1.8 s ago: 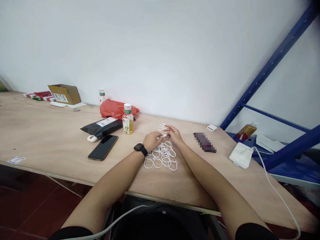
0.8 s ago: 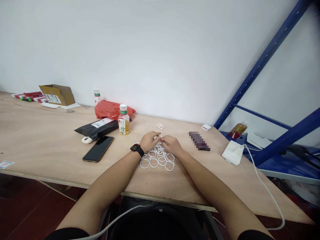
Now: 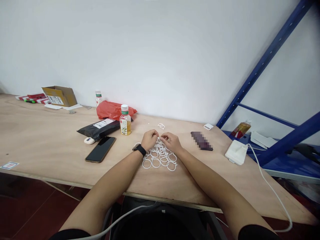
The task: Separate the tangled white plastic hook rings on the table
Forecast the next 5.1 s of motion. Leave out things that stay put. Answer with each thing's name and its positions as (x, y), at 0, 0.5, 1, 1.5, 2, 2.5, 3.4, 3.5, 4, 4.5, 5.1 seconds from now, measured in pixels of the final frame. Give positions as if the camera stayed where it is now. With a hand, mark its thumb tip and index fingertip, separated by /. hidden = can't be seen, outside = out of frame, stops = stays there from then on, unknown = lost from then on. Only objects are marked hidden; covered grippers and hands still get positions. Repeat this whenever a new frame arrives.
white plastic hook ring: (162, 127) (161, 126) (167, 134) (162, 136) (161, 136) (159, 139) hidden hidden hidden hidden hidden
white plastic hook ring: (161, 124) (161, 124) (161, 124) (161, 124) (161, 124) (161, 125) (164, 138) (164, 138) (162, 139) hidden hidden
left hand: (155, 136)/(159, 137) (160, 139)/(160, 141) (161, 138)/(162, 137) (161, 138)/(163, 134) (161, 136)/(163, 134) (155, 134)/(160, 136) (163, 138)/(165, 136) (162, 138)/(164, 136) (160, 139)/(161, 139) (161, 136)/(162, 132) (165, 148)/(163, 139)
right hand: (162, 137)/(161, 136) (164, 130)/(160, 126) (169, 135)/(168, 136) (164, 135)/(163, 137) (162, 133)/(162, 136) (164, 129)/(163, 127) (168, 138)/(164, 136) (167, 138)/(163, 136) (164, 140)/(160, 139) (167, 141)/(164, 137) (168, 147)/(164, 141)

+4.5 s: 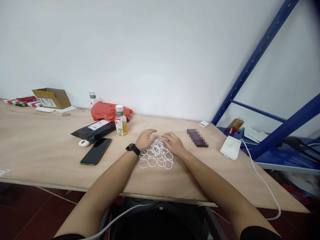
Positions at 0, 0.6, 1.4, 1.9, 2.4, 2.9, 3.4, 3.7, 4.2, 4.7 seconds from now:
white plastic hook ring: hidden hidden hidden hidden hidden (162, 138) (165, 139) (165, 140) (170, 136) (167, 133)
left hand: (157, 136)/(158, 131) (162, 147)/(159, 139) (164, 142)/(165, 142) (163, 141)/(163, 141) (153, 139)/(152, 140) (162, 139)/(159, 141) (163, 140)/(164, 141) (164, 140)/(164, 139) (163, 145)/(162, 144) (158, 143)/(161, 143)
right hand: (163, 140)/(160, 136) (165, 146)/(161, 141) (165, 140)/(164, 139) (165, 140)/(164, 141) (170, 138)/(167, 137) (164, 140)/(163, 138) (166, 140)/(164, 140) (166, 139)/(164, 140) (173, 137)/(171, 137) (171, 142)/(168, 141)

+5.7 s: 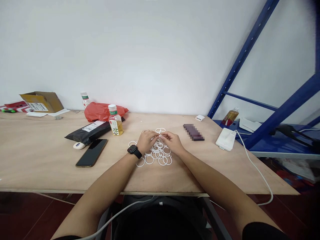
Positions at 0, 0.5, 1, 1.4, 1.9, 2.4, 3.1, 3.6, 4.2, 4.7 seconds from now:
white plastic hook ring: hidden hidden (157, 142) (157, 136) (160, 136) (160, 136) (163, 134) (161, 133) hidden hidden
left hand: (160, 136)/(161, 136) (158, 134)/(158, 133) (157, 141)/(156, 142) (156, 136)/(156, 137) (159, 137)/(159, 138) (160, 137)/(159, 137) (155, 136)/(155, 136) (158, 140)/(157, 143) (158, 136)/(158, 136) (160, 138)/(160, 137)
right hand: (161, 137)/(159, 135) (162, 135)/(160, 132) (161, 142)/(156, 141) (160, 139)/(158, 138) (160, 137)/(158, 136) (161, 137)/(159, 137) (165, 134)/(162, 132) (162, 144)/(159, 144) (161, 138)/(160, 139) (160, 139)/(160, 139)

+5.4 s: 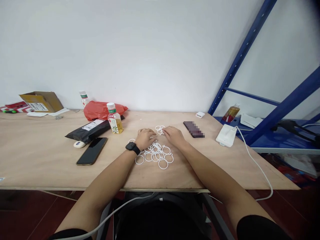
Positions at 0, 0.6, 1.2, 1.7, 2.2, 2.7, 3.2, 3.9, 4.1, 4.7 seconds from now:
white plastic hook ring: hidden hidden (159, 134) (159, 135) (160, 132) (165, 132) (165, 132) hidden hidden hidden
white plastic hook ring: hidden hidden hidden hidden hidden (157, 145) (157, 146) (162, 135) (162, 134) (164, 132)
right hand: (164, 131)/(161, 130) (163, 138)/(161, 136) (161, 136)/(158, 135) (160, 134)/(159, 134) (162, 132)/(158, 131) (157, 148)/(156, 145) (158, 145)/(154, 145) (162, 133)/(162, 133) (160, 134)/(161, 133) (168, 133)/(165, 132)

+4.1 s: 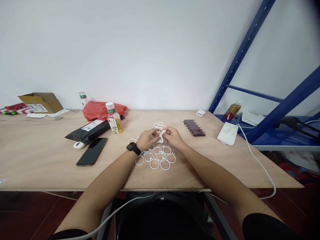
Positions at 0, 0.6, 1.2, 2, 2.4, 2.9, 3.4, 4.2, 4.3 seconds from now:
white plastic hook ring: hidden (155, 144) (162, 135) (160, 133) (161, 134) (162, 131) hidden hidden hidden
white plastic hook ring: hidden hidden hidden hidden hidden hidden (157, 140) (162, 133) (161, 133)
left hand: (159, 138)/(161, 131) (155, 138)/(159, 139) (162, 136)/(163, 135) (160, 134)/(161, 133) (160, 135)/(160, 135) (156, 139)/(156, 139) (154, 136)/(154, 138) (157, 139)/(158, 136) (159, 138)/(160, 134)
right hand: (161, 133)/(161, 133) (168, 132)/(165, 131) (163, 136)/(158, 135) (161, 133)/(160, 132) (161, 134)/(160, 134) (164, 132)/(161, 130) (162, 140)/(156, 136) (164, 132)/(161, 130) (163, 132)/(159, 130)

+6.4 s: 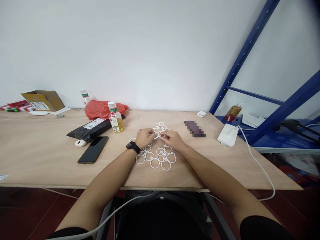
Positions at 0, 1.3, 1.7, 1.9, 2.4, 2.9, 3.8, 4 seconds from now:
white plastic hook ring: hidden (153, 137) (156, 133) (160, 132) (160, 133) stops
left hand: (155, 133)/(155, 136) (153, 138)/(151, 137) (154, 135)/(154, 134) (155, 133)/(158, 131) (159, 134)/(159, 134) (160, 133)/(161, 133) (159, 141)/(160, 137) (160, 142)/(161, 138)
right hand: (160, 139)/(158, 135) (166, 131)/(163, 129) (161, 136)/(159, 134) (164, 134)/(162, 131) (160, 136)/(158, 134) (161, 134)/(159, 134) (162, 141)/(160, 140) (164, 136)/(162, 131)

